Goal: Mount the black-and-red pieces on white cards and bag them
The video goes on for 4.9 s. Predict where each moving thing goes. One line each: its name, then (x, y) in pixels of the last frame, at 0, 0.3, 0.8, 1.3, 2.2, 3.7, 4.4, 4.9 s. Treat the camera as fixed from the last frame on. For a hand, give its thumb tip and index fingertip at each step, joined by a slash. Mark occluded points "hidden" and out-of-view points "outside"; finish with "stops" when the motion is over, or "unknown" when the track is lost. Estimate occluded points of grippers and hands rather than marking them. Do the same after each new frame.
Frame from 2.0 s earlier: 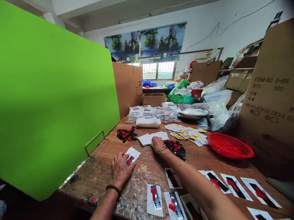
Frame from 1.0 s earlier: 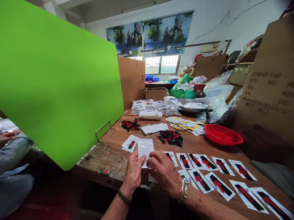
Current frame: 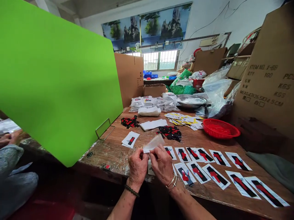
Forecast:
white-backed clear plastic bag: (153, 144) (154, 142) (144, 154) (132, 165) (144, 173) (130, 161) (131, 159) (133, 158)
left hand: (146, 154)/(148, 155) (151, 154)/(151, 153) (133, 146)/(139, 142) (134, 155)/(139, 153) (147, 163)/(151, 164) (131, 150)/(134, 150) (133, 148)/(136, 148) (135, 147)/(138, 148)
right hand: (151, 152)/(149, 157) (154, 148)/(151, 145) (146, 156)/(147, 158) (141, 169)/(139, 167) unknown

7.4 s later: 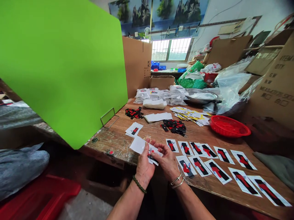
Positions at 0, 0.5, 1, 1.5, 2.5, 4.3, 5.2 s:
white-backed clear plastic bag: (142, 147) (141, 148) (144, 150) (158, 155) (142, 150) (136, 130) (136, 130)
white card with black-and-red piece: hidden (151, 153) (152, 151) (155, 155) (143, 150) (136, 131) (136, 130)
left hand: (146, 141)/(148, 139) (147, 141)/(149, 140) (149, 144)/(153, 142) (149, 149)/(151, 147) (145, 139)/(143, 139) (135, 128)/(135, 126) (135, 128)/(136, 126)

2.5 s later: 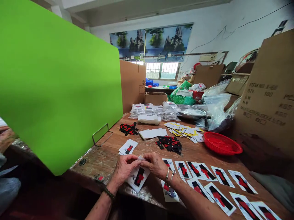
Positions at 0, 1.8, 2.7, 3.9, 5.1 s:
white-backed clear plastic bag: (139, 175) (132, 150) (132, 150) (132, 149) (131, 152)
white card with black-and-red piece: (139, 177) (132, 151) (132, 151) (131, 150) (132, 154)
white-backed clear plastic bag: hidden hidden (144, 128) (146, 136) (137, 172)
left hand: (142, 162)/(139, 161) (131, 147)/(131, 144) (131, 146)/(132, 144) (131, 145)/(131, 144) (149, 192)/(146, 186)
right hand: (140, 163)/(146, 167) (147, 132)/(147, 128) (153, 128)/(150, 129) (151, 133)/(151, 137) (149, 191)/(145, 188)

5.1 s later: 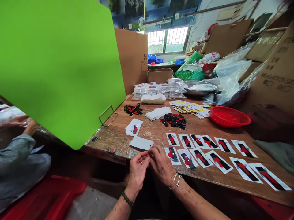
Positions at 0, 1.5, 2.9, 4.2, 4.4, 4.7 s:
white-backed clear plastic bag: (142, 144) (145, 158) (144, 154) (145, 145) (149, 144) (141, 149)
left hand: (152, 157)/(150, 154) (145, 168)/(146, 163) (144, 162)/(144, 165) (154, 160)/(154, 165) (151, 153)/(153, 148) (146, 144)/(147, 141)
right hand: (153, 157)/(149, 155) (156, 156)/(159, 159) (151, 160)/(149, 166) (156, 149)/(151, 147) (156, 149)/(154, 149) (154, 154)/(153, 149)

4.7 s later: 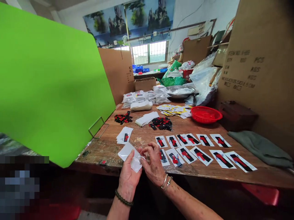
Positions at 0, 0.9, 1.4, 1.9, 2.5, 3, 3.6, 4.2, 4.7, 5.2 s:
white-backed clear plastic bag: (130, 156) (152, 138) (151, 138) (141, 138) (142, 138) (142, 139) (142, 137) (143, 135) (140, 137) (133, 138)
white card with black-and-red piece: (161, 142) (161, 142) (161, 140) (159, 140) (156, 139) (154, 140) (154, 137) (153, 139) (147, 138) (150, 138)
left hand: (136, 151)/(136, 148) (154, 133)/(156, 136) (154, 134)/(156, 135) (145, 135)/(146, 135) (149, 139)/(147, 138) (150, 140)/(147, 138) (152, 139)/(148, 136) (151, 141)/(147, 137) (148, 142)/(144, 139) (135, 135)/(136, 135)
right hand: (144, 159)/(141, 154) (162, 135)/(162, 136) (162, 137)/(160, 136) unknown

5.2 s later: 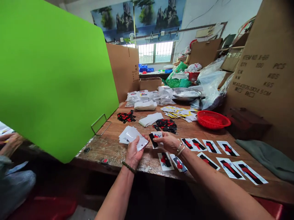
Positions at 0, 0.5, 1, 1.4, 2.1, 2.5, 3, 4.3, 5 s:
white-backed clear plastic bag: (137, 138) (137, 138) (134, 145) (135, 145) (135, 144) (136, 144) (134, 143) (139, 143) (139, 145)
white card with black-and-red piece: (156, 140) (153, 157) (154, 153) (153, 151) (153, 150) (153, 151) (153, 152) (152, 154) (151, 150)
left hand: (140, 135)/(141, 135) (143, 136)/(143, 135) (138, 139)/(139, 139) (139, 138)/(140, 138) (141, 139)/(140, 137) (140, 137)/(140, 137) (138, 136)/(139, 136) (143, 137)/(143, 136) (147, 141)/(147, 139)
right hand: (152, 140)/(152, 138) (150, 159)/(145, 146) (153, 149)/(156, 143) (152, 148)/(157, 147) (153, 148)/(158, 148) (153, 150)/(159, 151) (152, 150)/(156, 147) (149, 150)/(150, 154) (150, 151)/(154, 144)

